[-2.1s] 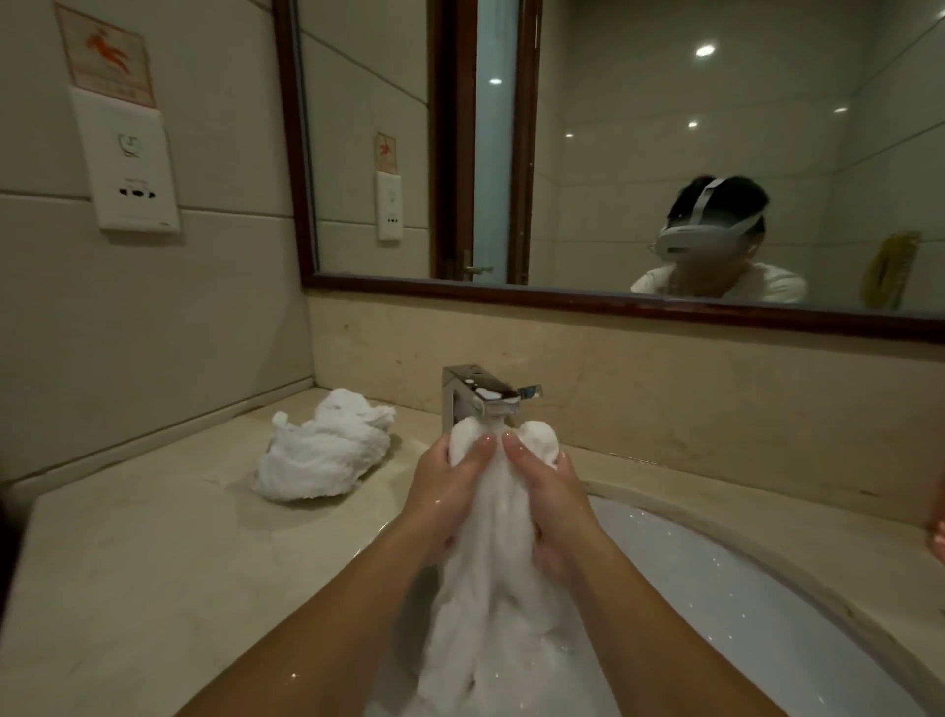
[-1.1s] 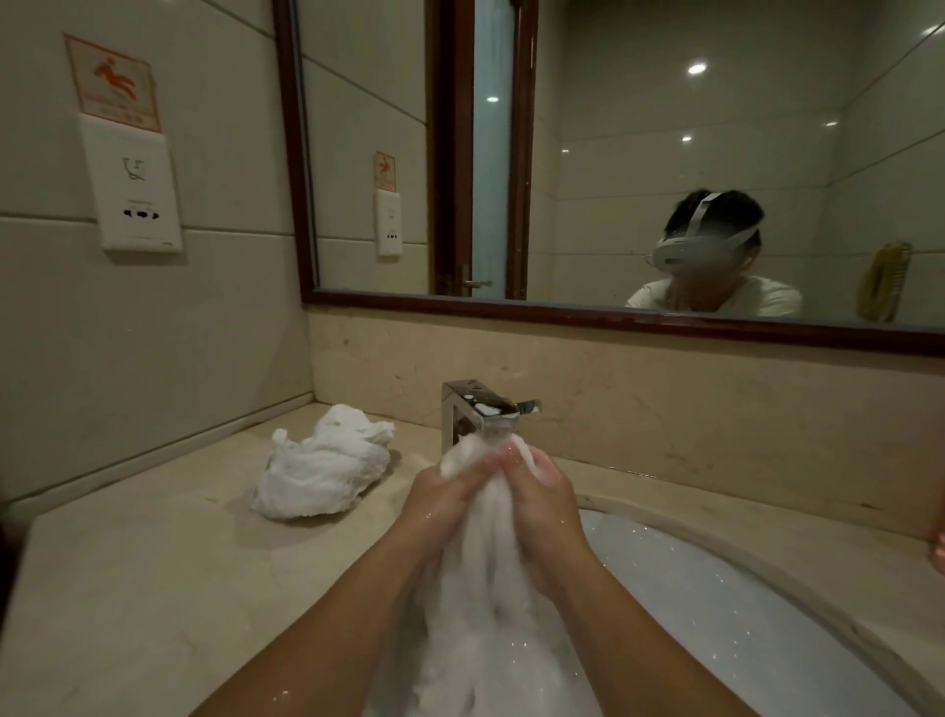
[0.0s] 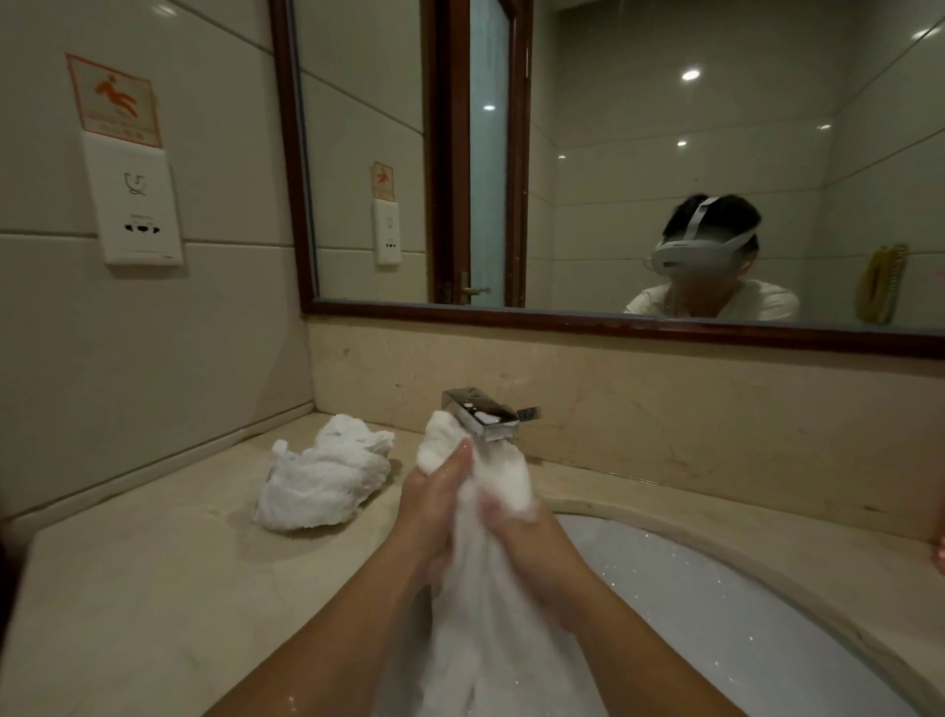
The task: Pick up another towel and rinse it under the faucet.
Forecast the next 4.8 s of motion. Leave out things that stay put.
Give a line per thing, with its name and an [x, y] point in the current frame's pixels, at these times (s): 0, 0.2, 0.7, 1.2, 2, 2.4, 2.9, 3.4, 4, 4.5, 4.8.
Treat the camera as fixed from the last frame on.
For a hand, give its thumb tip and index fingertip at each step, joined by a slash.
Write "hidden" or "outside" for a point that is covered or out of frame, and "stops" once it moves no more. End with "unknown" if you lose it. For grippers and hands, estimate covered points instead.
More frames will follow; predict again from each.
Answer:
white towel: [481, 562] [500, 575] [482, 576] [509, 551] [507, 513] [483, 508] [488, 484] [494, 495] [484, 501] stops
left hand: [476, 443]/[476, 455] [513, 460]/[514, 472] [443, 436]/[465, 462] [512, 474]/[500, 477] [508, 478]/[494, 475] [475, 441]/[475, 470] [469, 443]/[479, 470] [484, 449]/[482, 461] [487, 452]/[487, 464] [506, 464]/[501, 468] [480, 445]/[475, 463]
right hand: [478, 483]/[469, 481] [509, 453]/[506, 475] [480, 475]/[502, 475] [509, 470]/[512, 456] [510, 461]/[506, 464] [495, 457]/[499, 472] [475, 462]/[515, 473] [497, 454]/[528, 460] [484, 449]/[514, 464] [514, 456]/[538, 454] [502, 465]/[518, 493]

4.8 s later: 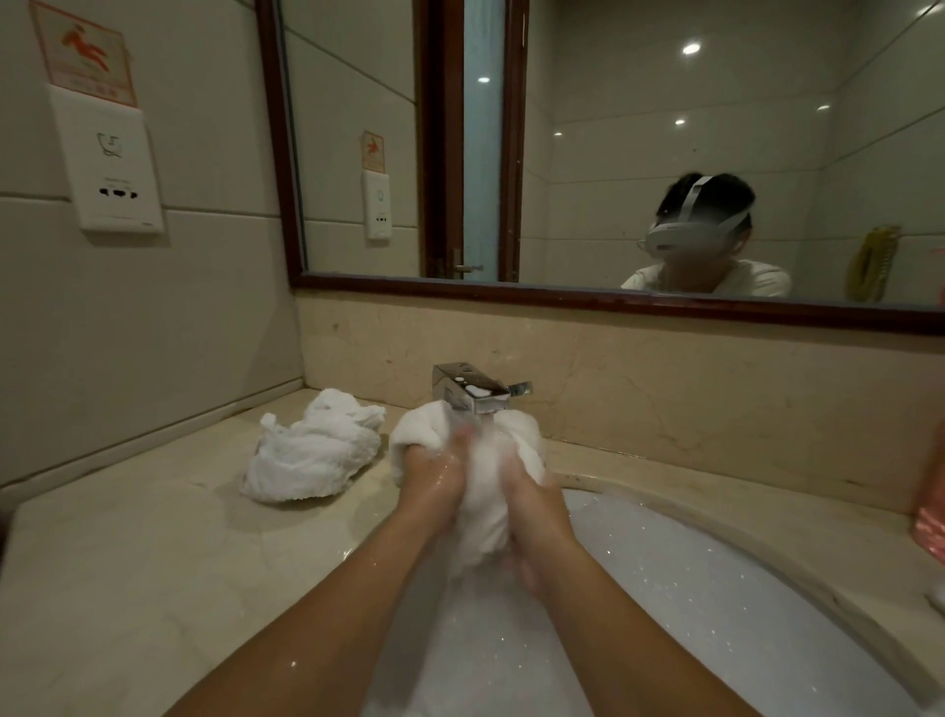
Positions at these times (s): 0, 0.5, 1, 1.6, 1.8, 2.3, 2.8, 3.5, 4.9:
white towel: [480, 476] [481, 452] [478, 452] [487, 495] [484, 504] [489, 520] [501, 507] [494, 512] [482, 503]
left hand: [471, 419]/[465, 437] [493, 427]/[475, 429] [497, 425]/[482, 433] [462, 416]/[461, 447] [454, 413]/[465, 459] [514, 466]/[508, 481] [500, 426]/[447, 454] [499, 432]/[487, 444] [460, 409]/[465, 440]
right hand: [493, 439]/[509, 468] [482, 432]/[520, 441] [493, 436]/[520, 431] [508, 436]/[526, 464] [501, 446]/[506, 460] [489, 424]/[475, 471] [503, 448]/[529, 444] [520, 433]/[532, 450] [524, 447]/[537, 424]

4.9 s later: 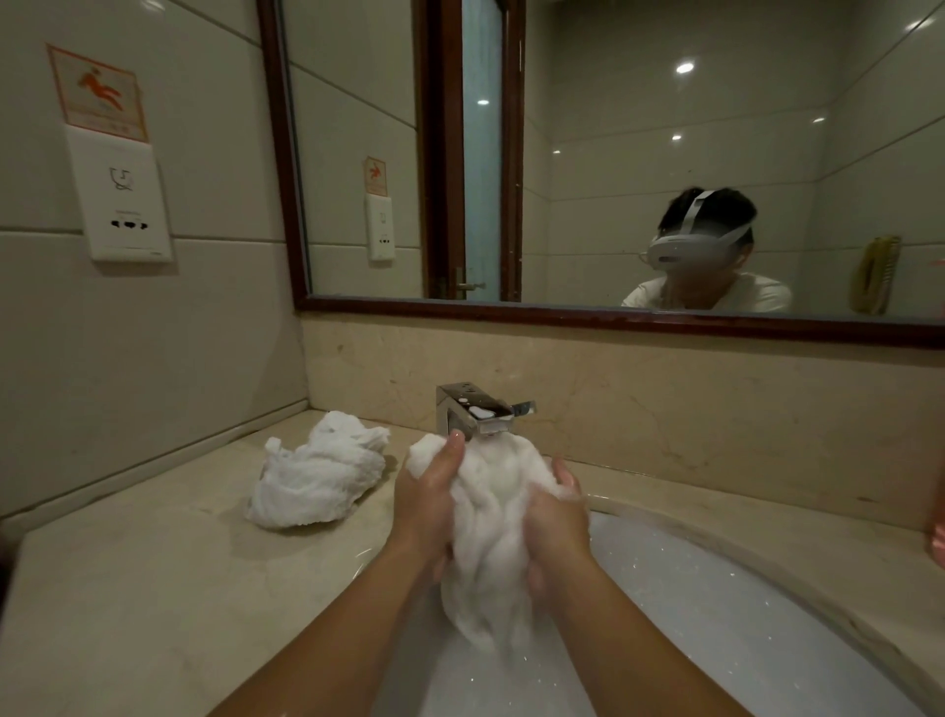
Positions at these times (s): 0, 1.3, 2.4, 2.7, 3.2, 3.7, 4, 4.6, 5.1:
left hand: [463, 430]/[470, 461] [469, 429]/[470, 453] [465, 433]/[479, 455] [484, 435]/[493, 461] [462, 436]/[451, 459] [472, 444]/[487, 449] [504, 450]/[490, 438] [484, 446]/[466, 440] [486, 446]/[478, 443]
right hand: [528, 466]/[541, 443] [533, 429]/[519, 453] [513, 446]/[498, 446] [502, 440]/[497, 441] [517, 441]/[504, 456] [476, 445]/[508, 459] [494, 450]/[534, 459] [500, 445]/[511, 459] [502, 431]/[505, 446]

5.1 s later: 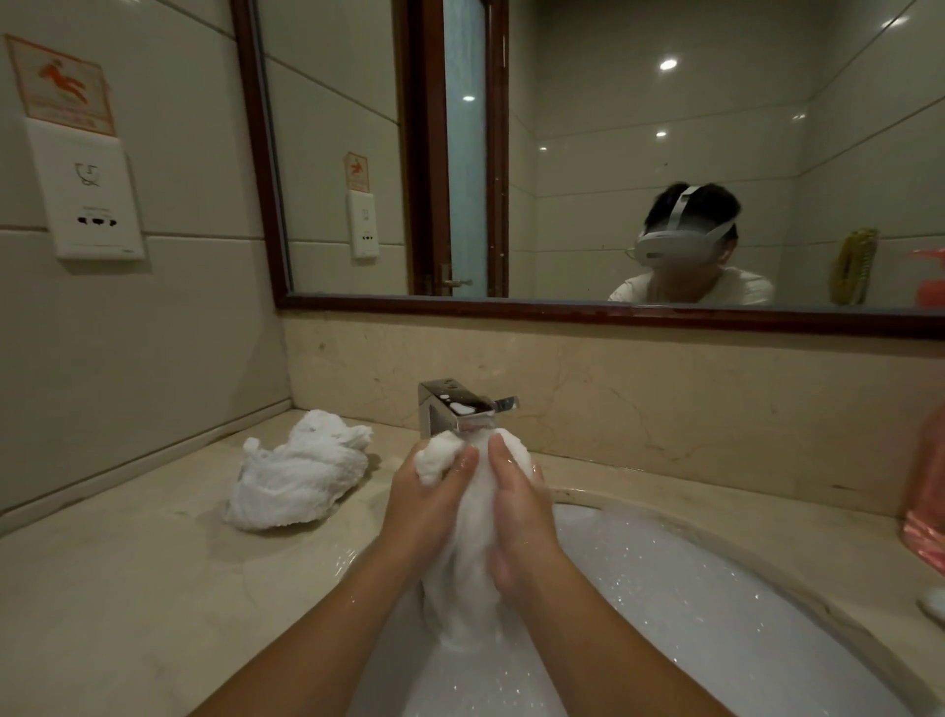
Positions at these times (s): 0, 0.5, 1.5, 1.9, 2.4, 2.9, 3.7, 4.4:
left hand: [467, 442]/[460, 440] [474, 450]/[451, 425] [491, 459]/[472, 443] [487, 456]/[474, 436] [471, 449]/[453, 437] [475, 450]/[476, 462] [503, 477]/[497, 459] [468, 444]/[475, 451]
right hand: [483, 427]/[488, 443] [507, 438]/[499, 435] [503, 444]/[501, 446] [503, 441]/[501, 442] [515, 449]/[527, 441] [503, 444]/[501, 448] [503, 429]/[511, 466] [509, 447]/[517, 472]

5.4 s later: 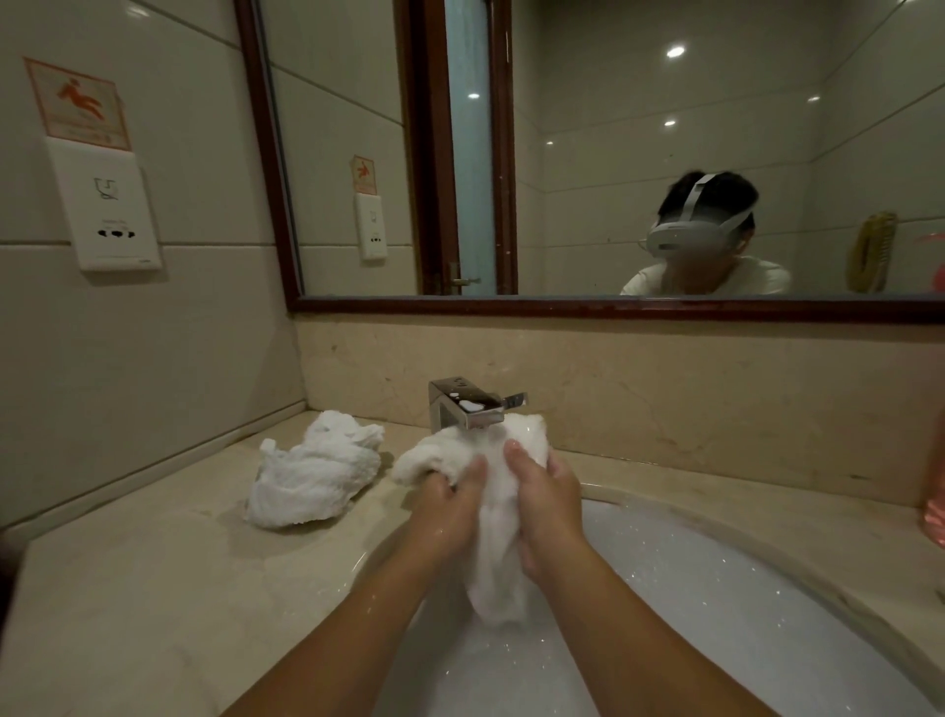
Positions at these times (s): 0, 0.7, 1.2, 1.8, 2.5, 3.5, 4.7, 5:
white towel: [495, 503] [493, 476] [485, 480] [489, 509] [494, 496] [489, 511] [488, 537] [495, 541]
left hand: [483, 439]/[471, 459] [482, 439]/[477, 449] [464, 436]/[486, 454] [464, 438]/[461, 476] [480, 442]/[486, 458] [468, 437]/[470, 463] [470, 446]/[494, 451] [469, 443]/[488, 456]
right hand: [505, 443]/[506, 444] [490, 438]/[511, 450] [492, 449]/[530, 450] [507, 443]/[517, 470] [488, 437]/[494, 461] [484, 450]/[510, 440] [490, 443]/[533, 455] [538, 434]/[521, 453]

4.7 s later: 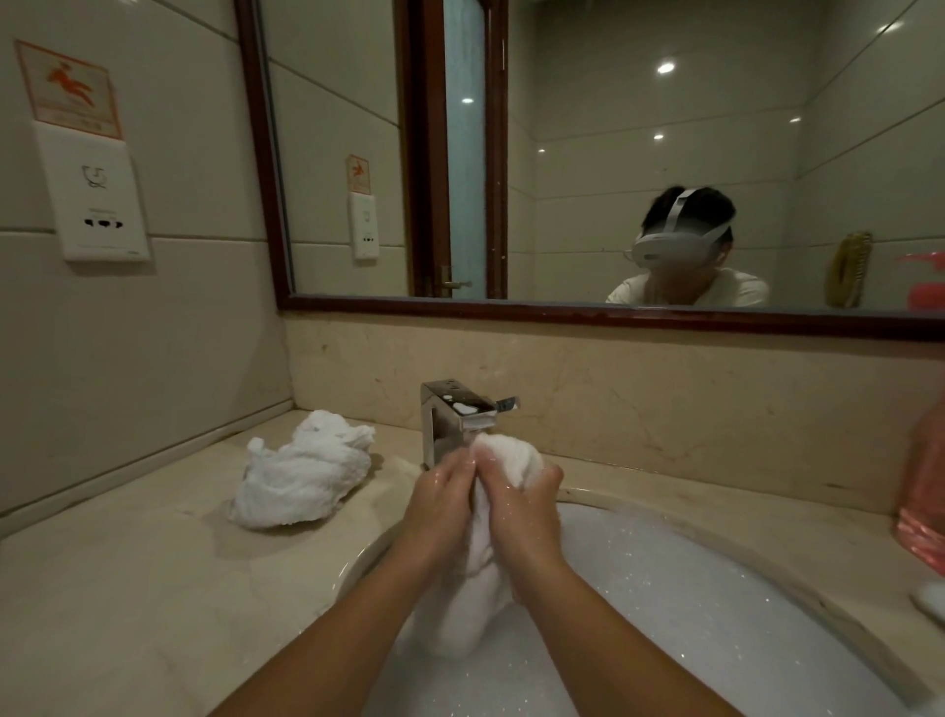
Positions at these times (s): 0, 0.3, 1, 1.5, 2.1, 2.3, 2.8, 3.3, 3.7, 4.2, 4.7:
white towel: [478, 540] [485, 544] [476, 551] [487, 534] [481, 537] [465, 526] [474, 534] [465, 537] [473, 533] [475, 526] [473, 523]
left hand: [463, 449]/[486, 454] [462, 446]/[479, 459] [447, 439]/[445, 466] [458, 447]/[443, 443] [454, 437]/[441, 455] [416, 422]/[392, 426] [462, 441]/[444, 444] [427, 425]/[435, 433] [460, 440]/[447, 442] [468, 450]/[455, 444] [449, 435]/[435, 422]
right hand: [483, 446]/[524, 459] [530, 438]/[513, 457] [515, 437]/[509, 455] [500, 447]/[515, 464] [465, 433]/[509, 446] [481, 439]/[544, 439] [514, 433]/[497, 445] [469, 442]/[470, 476] [471, 431]/[506, 453] [532, 425]/[509, 447] [498, 434]/[503, 450]

